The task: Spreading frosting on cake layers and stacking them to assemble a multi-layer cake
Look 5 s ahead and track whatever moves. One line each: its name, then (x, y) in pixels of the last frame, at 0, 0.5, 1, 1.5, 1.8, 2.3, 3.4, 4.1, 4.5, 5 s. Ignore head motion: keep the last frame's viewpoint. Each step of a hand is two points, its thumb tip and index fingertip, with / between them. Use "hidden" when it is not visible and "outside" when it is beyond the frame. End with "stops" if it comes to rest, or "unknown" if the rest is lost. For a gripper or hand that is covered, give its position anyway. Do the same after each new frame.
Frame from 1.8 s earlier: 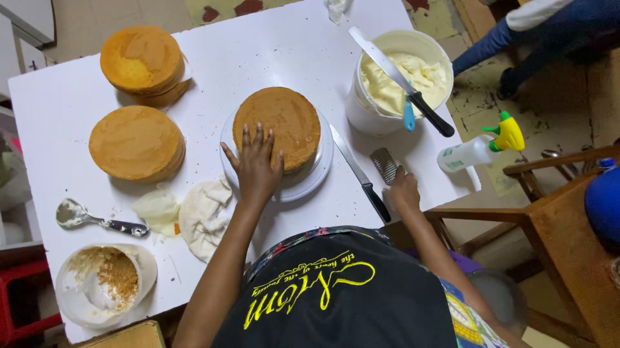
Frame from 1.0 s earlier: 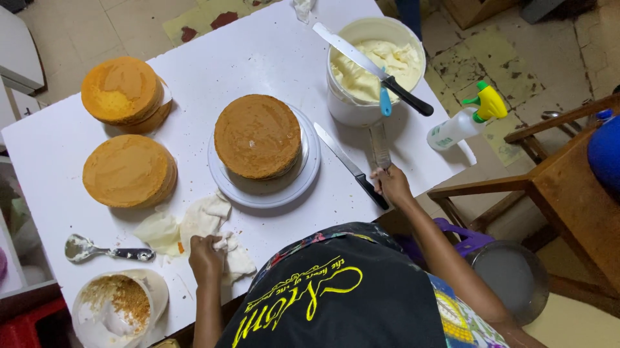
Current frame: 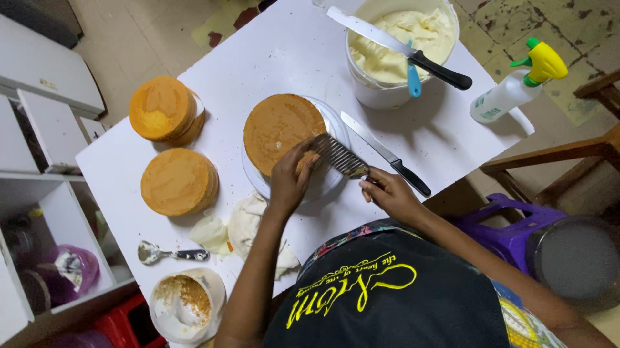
metal hand grater: (341, 158) (321, 116) (319, 117) (317, 109) (331, 122) (329, 143) (324, 149) (324, 123) (334, 143) (306, 107)
round stacked sponge cake: (285, 134) (279, 137) (281, 147) (283, 140) (285, 132) (280, 130) (281, 143) stops
left hand: (322, 158)/(315, 138) (307, 134)/(297, 109) (317, 144)/(308, 115) (324, 126)/(310, 98) (320, 117)/(302, 95) (313, 114)/(294, 93) (292, 127)/(273, 108) (324, 152)/(317, 118) (322, 119)/(295, 98) (326, 156)/(320, 120)
right hand: (362, 182)/(359, 187) (338, 146)/(329, 134) (338, 144)/(327, 132) (339, 133)/(328, 120) (348, 145)/(338, 133) (336, 163)/(334, 148) (327, 187)/(327, 163) (340, 152)/(333, 140) (344, 176)/(342, 155) (329, 125)/(319, 117)

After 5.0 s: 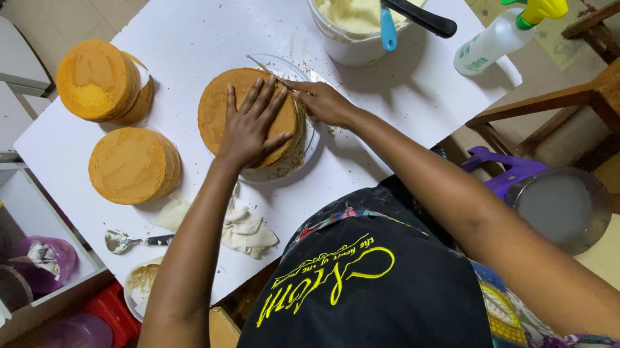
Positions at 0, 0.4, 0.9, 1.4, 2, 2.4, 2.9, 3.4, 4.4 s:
metal hand grater: (269, 72) (305, 108) (280, 77) (293, 81) (294, 101) (296, 113) (296, 110) (282, 83) (307, 115)
left hand: (296, 131)/(286, 88) (292, 95)/(258, 66) (291, 105)/(264, 72) (294, 125)/(290, 83) (286, 105)/(273, 67) (258, 89)/(231, 67) (265, 90)/(238, 67) (278, 100)/(254, 72) (267, 89)/(246, 70)
right hand: (299, 93)/(286, 83) (324, 144)/(314, 124) (304, 100)/(294, 88) (312, 109)/(304, 96) (303, 123)/(300, 104) (308, 150)/(301, 129) (306, 145)/(303, 122) (302, 119)/(297, 99) (316, 149)/(314, 125)

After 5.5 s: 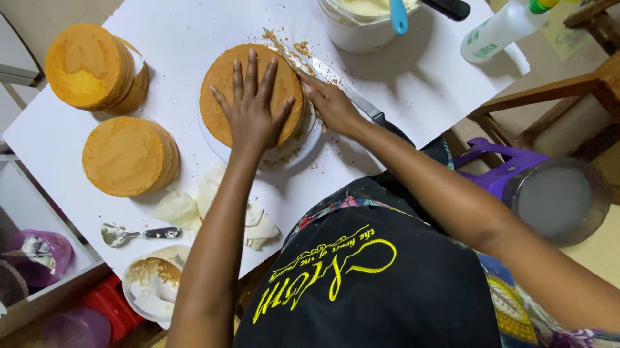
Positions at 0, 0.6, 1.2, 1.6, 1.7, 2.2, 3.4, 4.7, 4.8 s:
metal hand grater: (285, 56) (285, 55) (309, 99) (303, 87) (303, 82) (290, 64) (297, 100) (303, 95) (301, 92)
round stacked sponge cake: (252, 96) (251, 93) (250, 93) (250, 94) (250, 96) (249, 97) (236, 98) (246, 108) (245, 109)
left hand: (293, 95)/(272, 57) (291, 94)/(274, 57) (272, 69)/(242, 46) (294, 93)/(278, 57) (296, 106)/(287, 67) (294, 104)/(283, 67) (275, 95)/(265, 55) (279, 104)/(256, 70) (280, 109)/(262, 72)
right hand: (308, 88)/(299, 71) (307, 79)/(295, 64) (311, 137)/(311, 108) (305, 126)/(307, 95) (316, 118)/(314, 93) (313, 97)/(306, 78) (300, 113)/(295, 99) (314, 122)/(311, 103) (313, 121)/(310, 100)

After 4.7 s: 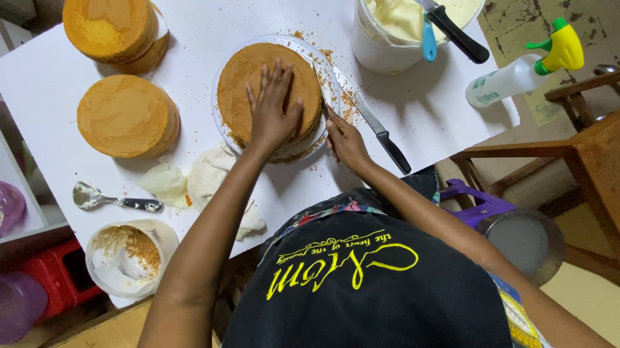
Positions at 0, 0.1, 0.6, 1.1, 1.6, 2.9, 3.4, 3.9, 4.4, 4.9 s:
metal hand grater: (323, 97) (322, 93) (327, 116) (300, 63) (332, 118) (384, 105) stops
left hand: (301, 98)/(287, 62) (303, 103)/(294, 65) (305, 83)/(280, 55) (297, 115)/(303, 83) (301, 80)/(280, 54) (254, 96)/(217, 81) (257, 97)/(222, 86) (269, 116)/(221, 94) (228, 122)/(213, 106) (217, 129)/(227, 113)
right hand: (328, 124)/(327, 106) (327, 123)/(328, 103) (330, 145)/(331, 125) (321, 81)/(313, 76) (339, 151)/(338, 129) (306, 138)/(321, 81) (315, 133)/(324, 85) (296, 118)/(287, 92) (312, 114)/(323, 83) (299, 84)/(313, 71)

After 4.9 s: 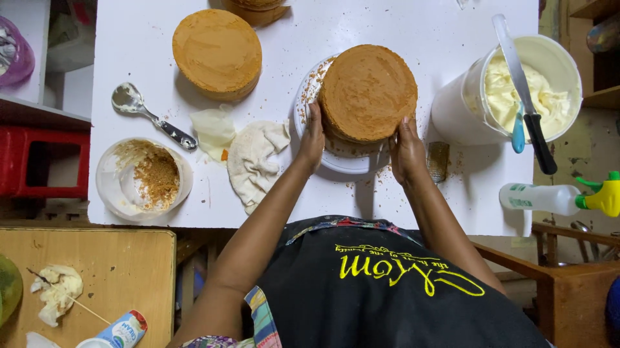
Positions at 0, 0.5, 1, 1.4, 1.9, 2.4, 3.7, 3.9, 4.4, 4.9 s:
metal hand grater: (438, 162) (438, 162) (438, 162) (438, 162) (438, 162) (438, 162) (452, 166) (425, 163) (421, 154) (402, 149)
round stacked sponge cake: (368, 94) (368, 92) (371, 93) (373, 93) (368, 96) (365, 95) (372, 104) (380, 105) (382, 112) (375, 106)
white cake turntable: (351, 115) (351, 115) (351, 115) (351, 115) (351, 115) (360, 114) (386, 117) (390, 117) (391, 122) (376, 117)
left hand: (312, 108)/(317, 100) (322, 108)/(317, 102) (336, 107)/(312, 88) (358, 114)/(353, 78) (379, 109)/(369, 106) (396, 92)/(409, 69) (405, 124)/(413, 94) (431, 173)/(434, 122) (400, 134)/(419, 114) (398, 114)/(403, 81)
right hand: (405, 110)/(411, 106) (394, 120)/(408, 116) (397, 125)/(423, 106) (385, 131)/(389, 108) (389, 170)/(409, 145) (413, 183)/(430, 167) (444, 191)/(436, 193) (425, 191)/(417, 199) (417, 180)/(409, 186) (394, 176)/(393, 160)

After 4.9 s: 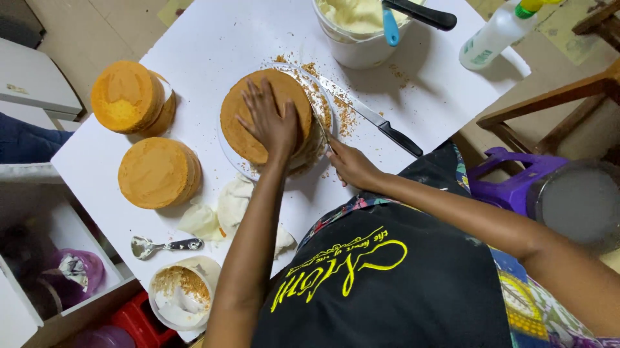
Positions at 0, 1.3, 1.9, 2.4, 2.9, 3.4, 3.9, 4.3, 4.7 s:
metal hand grater: (320, 124) (306, 115) (301, 103) (303, 102) (319, 122) (287, 85) (319, 128) (286, 83) (318, 107)
left hand: (291, 103)/(267, 79) (281, 84)/(254, 69) (280, 108)/(264, 81) (296, 122)/(286, 87) (286, 92)/(259, 74) (292, 128)/(293, 95) (281, 91)/(259, 75) (297, 135)/(299, 104) (285, 88)/(264, 71)
right hand: (329, 152)/(323, 138) (312, 148)/(309, 127) (312, 134)/(308, 113) (316, 128)/(311, 111) (324, 152)/(323, 127) (307, 98)/(299, 91) (324, 157)/(322, 133) (309, 99)/(298, 90) (329, 133)/(324, 115)

